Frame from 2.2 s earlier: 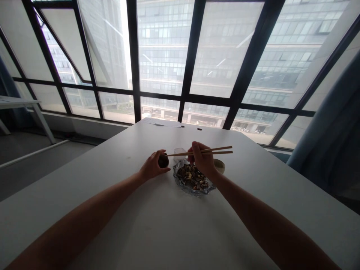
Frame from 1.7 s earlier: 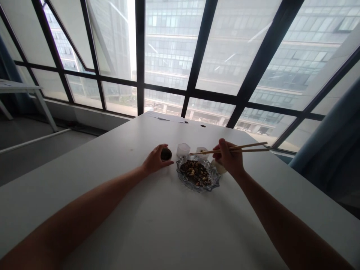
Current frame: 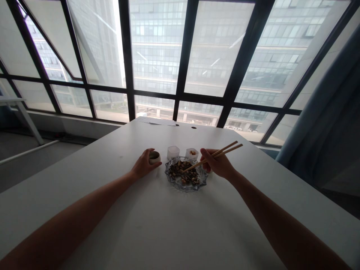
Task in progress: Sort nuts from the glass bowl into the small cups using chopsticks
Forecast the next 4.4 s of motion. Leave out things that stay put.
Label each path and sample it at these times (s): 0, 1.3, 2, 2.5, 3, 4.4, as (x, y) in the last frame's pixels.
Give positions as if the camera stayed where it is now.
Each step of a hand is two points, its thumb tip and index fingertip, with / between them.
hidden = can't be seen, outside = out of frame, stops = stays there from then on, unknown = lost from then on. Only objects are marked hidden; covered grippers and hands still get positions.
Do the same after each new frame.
wooden chopsticks: (213, 157) (209, 160) (209, 162) (207, 163) (207, 163) (210, 161)
right hand: (199, 150)/(202, 163) (196, 155)/(201, 166) (195, 157)/(201, 167) (192, 160)/(202, 169) (193, 159)/(200, 168) (195, 156)/(203, 167)

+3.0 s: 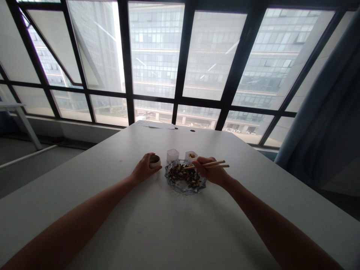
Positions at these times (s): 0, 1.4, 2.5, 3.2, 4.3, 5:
wooden chopsticks: (206, 166) (209, 164) hidden (207, 167) (214, 157) (209, 155)

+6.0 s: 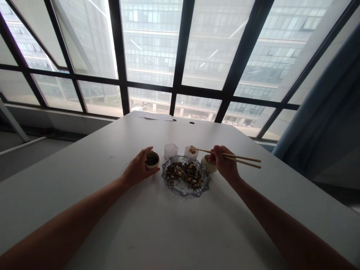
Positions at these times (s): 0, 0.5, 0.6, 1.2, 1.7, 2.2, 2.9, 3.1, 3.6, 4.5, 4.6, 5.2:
wooden chopsticks: (226, 155) (223, 154) (223, 155) (221, 156) (228, 153) (237, 151) (231, 152) (238, 150) (220, 159) (212, 165) (218, 162) (214, 165)
left hand: (157, 167)/(152, 148) (157, 167)/(152, 148) (157, 166)/(151, 148) (158, 161)/(150, 145) (175, 151)/(172, 138) (177, 149)/(173, 138) (196, 156)/(196, 140) (193, 154)/(191, 142) (177, 176)/(180, 164) (171, 172)/(169, 160) stops
right hand: (216, 145)/(213, 153) (214, 143)/(212, 159) (212, 145)/(210, 160) (211, 145)/(209, 159) (224, 138)/(216, 153) (237, 136)/(225, 149) (225, 143)/(218, 153) (232, 139)/(221, 150) (208, 151)/(209, 168) (196, 160)/(199, 171) (203, 154)/(202, 166) (199, 159)/(202, 170)

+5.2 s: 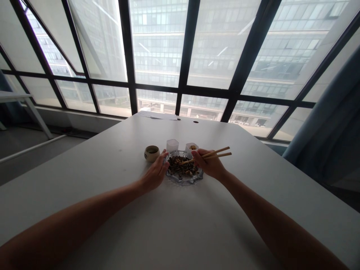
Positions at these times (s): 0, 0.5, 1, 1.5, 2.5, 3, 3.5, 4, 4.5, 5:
wooden chopsticks: (206, 157) (213, 149) (218, 147) (222, 146) (222, 148) (210, 152) (217, 147) (204, 151) (205, 142) (202, 154)
left hand: (168, 163)/(169, 153) (157, 158)/(152, 144) (157, 158)/(151, 143) (174, 147)/(171, 135) (177, 144)/(174, 130) (172, 146)/(166, 137) (156, 161)/(151, 144) (157, 165)/(154, 146) (158, 164)/(154, 147) (156, 162)/(151, 145)
right hand: (192, 152)/(197, 162) (205, 138)/(204, 150) (211, 135)/(207, 148) (215, 134)/(211, 147) (214, 136)/(206, 149) (198, 146)/(199, 156) (212, 134)/(206, 147) (196, 138)/(189, 149) (196, 132)/(191, 145) (189, 149)/(191, 158)

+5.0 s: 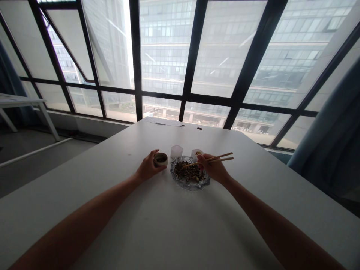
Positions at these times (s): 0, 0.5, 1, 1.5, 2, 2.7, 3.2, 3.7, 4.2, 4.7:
wooden chopsticks: (210, 160) (228, 153) (242, 151) (237, 153) (230, 156) (217, 161) (215, 163) (261, 143) (255, 146) (245, 150)
left hand: (165, 166)/(159, 151) (166, 160)/(160, 148) (201, 158)/(198, 145) (201, 156)/(203, 141) (201, 158)/(201, 146) (179, 163)/(181, 160) (181, 165)/(184, 161) (220, 171)/(217, 152) (218, 175)/(223, 155) (219, 171)/(217, 153)
right hand: (197, 155)/(199, 164) (224, 140)/(219, 152) (239, 140)/(230, 150) (230, 143)/(222, 152) (221, 144)/(221, 160) (204, 156)/(206, 167) (202, 159)/(205, 169) (248, 132)/(244, 146) (240, 138)/(241, 152) (230, 146)/(234, 157)

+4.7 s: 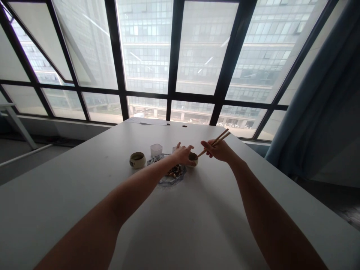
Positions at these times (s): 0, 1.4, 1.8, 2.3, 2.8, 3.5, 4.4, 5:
wooden chopsticks: (214, 143) (199, 148) (190, 155) (196, 149) (210, 142) (191, 153) (190, 153) (196, 149)
round ceramic cup: (192, 160) (181, 160) stops
left hand: (196, 165)/(195, 148) (150, 176)/(154, 173) stops
right hand: (200, 141)/(206, 151) (184, 145)/(190, 156) (175, 155)/(185, 163) (182, 147)/(189, 157) (195, 140)/(203, 150) (178, 147)/(185, 159) (177, 149)/(185, 160) (186, 143)/(190, 151)

